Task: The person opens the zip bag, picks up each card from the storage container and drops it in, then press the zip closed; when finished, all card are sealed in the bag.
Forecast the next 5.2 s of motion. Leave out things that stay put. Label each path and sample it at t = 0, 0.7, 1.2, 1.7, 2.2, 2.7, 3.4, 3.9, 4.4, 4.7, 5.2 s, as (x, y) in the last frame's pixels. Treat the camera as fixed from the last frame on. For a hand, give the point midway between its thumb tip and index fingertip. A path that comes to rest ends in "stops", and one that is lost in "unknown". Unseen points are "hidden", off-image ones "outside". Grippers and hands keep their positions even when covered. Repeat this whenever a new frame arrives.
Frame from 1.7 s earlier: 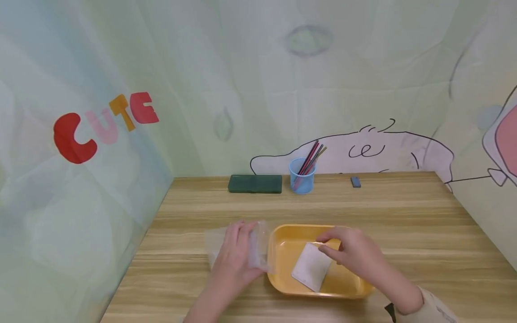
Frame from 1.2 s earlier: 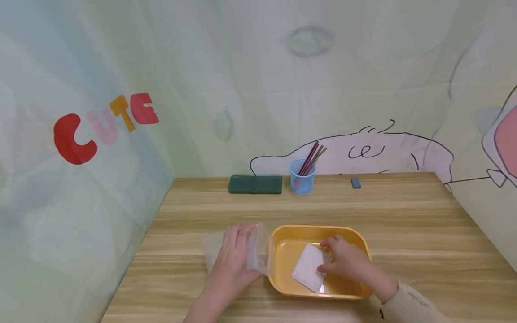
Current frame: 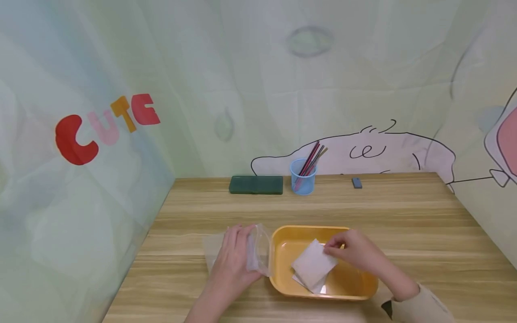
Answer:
clear plastic zip bag: (238, 251) (238, 249) (238, 248) (238, 248) (238, 249) (242, 249) (251, 252) (252, 250) (234, 252) stops
white paper card: (314, 263) (305, 239) (296, 240) (295, 238) (294, 238) (287, 243) (269, 254) hidden hidden hidden hidden
left hand: (251, 248) (251, 244) (251, 244) (253, 245) (254, 245) (260, 246) (268, 249) (265, 245) (248, 245) stops
right hand: (314, 250) (317, 236) (309, 239) (305, 233) (303, 232) (296, 236) (273, 250) (288, 244) (315, 255) (313, 262) (314, 264)

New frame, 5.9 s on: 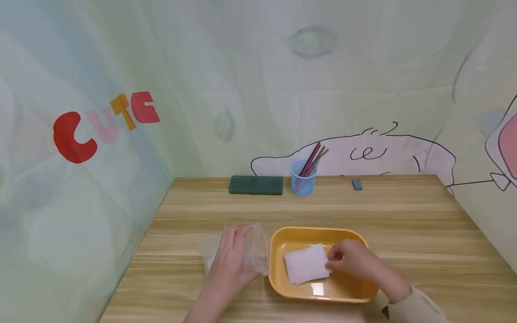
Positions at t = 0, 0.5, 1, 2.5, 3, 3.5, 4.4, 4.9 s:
clear plastic zip bag: (234, 252) (234, 252) (235, 252) (241, 251) (245, 252) (249, 252) (233, 253) (233, 253)
white paper card: (307, 264) (315, 250) (313, 230) (271, 248) (266, 255) (263, 259) hidden hidden
left hand: (249, 247) (248, 247) (249, 246) (256, 247) (263, 250) (263, 250) (243, 248) (244, 248)
right hand: (317, 263) (319, 245) (322, 228) (277, 246) (263, 254) (269, 250) (307, 258) (308, 261)

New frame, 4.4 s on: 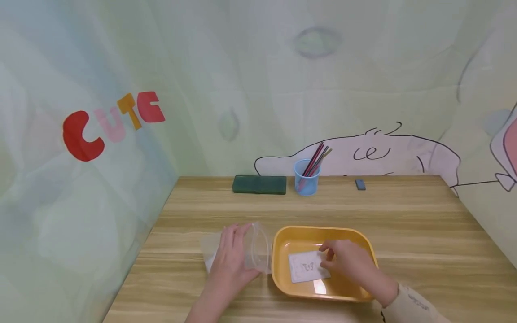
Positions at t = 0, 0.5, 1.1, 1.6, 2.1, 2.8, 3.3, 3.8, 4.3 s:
clear plastic zip bag: (237, 250) (237, 251) (238, 250) (239, 250) (239, 249) (242, 248) (245, 248) (248, 249) (250, 249)
white card with butterfly print: (309, 266) (309, 266) (310, 262) (310, 258) (314, 249) (314, 240) (302, 244) (293, 244) (283, 247)
left hand: (247, 246) (248, 246) (249, 246) (250, 246) (251, 245) (254, 243) (261, 246) stops
right hand: (310, 257) (311, 260) (313, 251) (314, 246) (317, 237) (314, 225) (299, 227) (290, 227) (279, 231)

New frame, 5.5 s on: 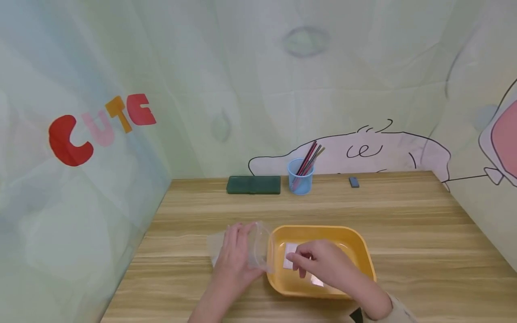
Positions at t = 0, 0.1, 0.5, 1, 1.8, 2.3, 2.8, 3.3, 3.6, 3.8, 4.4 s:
white card with butterfly print: (294, 256) (294, 256) (294, 256) (294, 256) (300, 257) (304, 247) (298, 237) hidden (287, 248) (282, 248) (264, 253)
right hand: (283, 262) (287, 259) (301, 258) (305, 258) (306, 245) (307, 226) (310, 218) (292, 223) (282, 224) (278, 225) (256, 239)

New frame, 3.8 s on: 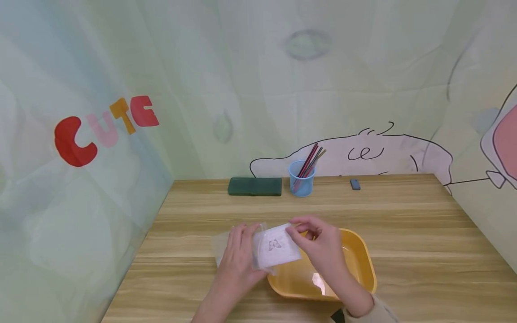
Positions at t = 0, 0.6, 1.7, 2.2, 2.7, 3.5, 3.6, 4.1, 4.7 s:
clear plastic zip bag: (243, 249) (245, 249) (257, 235) (290, 238) (314, 253) (310, 257) (309, 257) (308, 256) (302, 250)
white card with butterfly print: (277, 245) (260, 251) hidden hidden hidden hidden hidden hidden hidden
left hand: (256, 247) (257, 247) (268, 230) (273, 221) (289, 229) (295, 233) (295, 232) (291, 231) (263, 223)
right hand: (278, 226) (257, 240) (266, 241) (295, 227) (305, 227) (300, 233) (299, 233) (298, 232) (314, 227)

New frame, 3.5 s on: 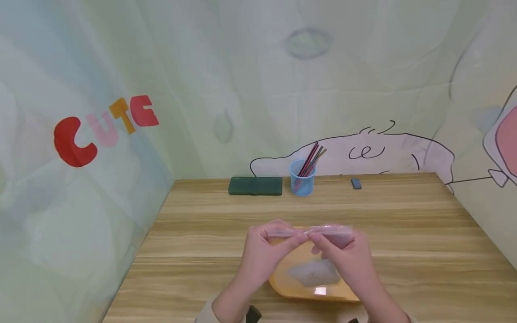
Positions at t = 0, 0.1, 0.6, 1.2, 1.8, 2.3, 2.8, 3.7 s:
clear plastic zip bag: (310, 257) (309, 258) (308, 257) (302, 251) (295, 251) (264, 254) (231, 247) (229, 264)
white card with butterfly print: hidden hidden hidden hidden hidden (271, 272) (235, 258) (232, 273)
left hand: (295, 234) (295, 232) (291, 231) (263, 223) (255, 222) (228, 212) (195, 208) (203, 227)
right hand: (300, 234) (299, 233) (298, 233) (314, 227) (307, 227) (276, 250) (252, 278) (244, 289)

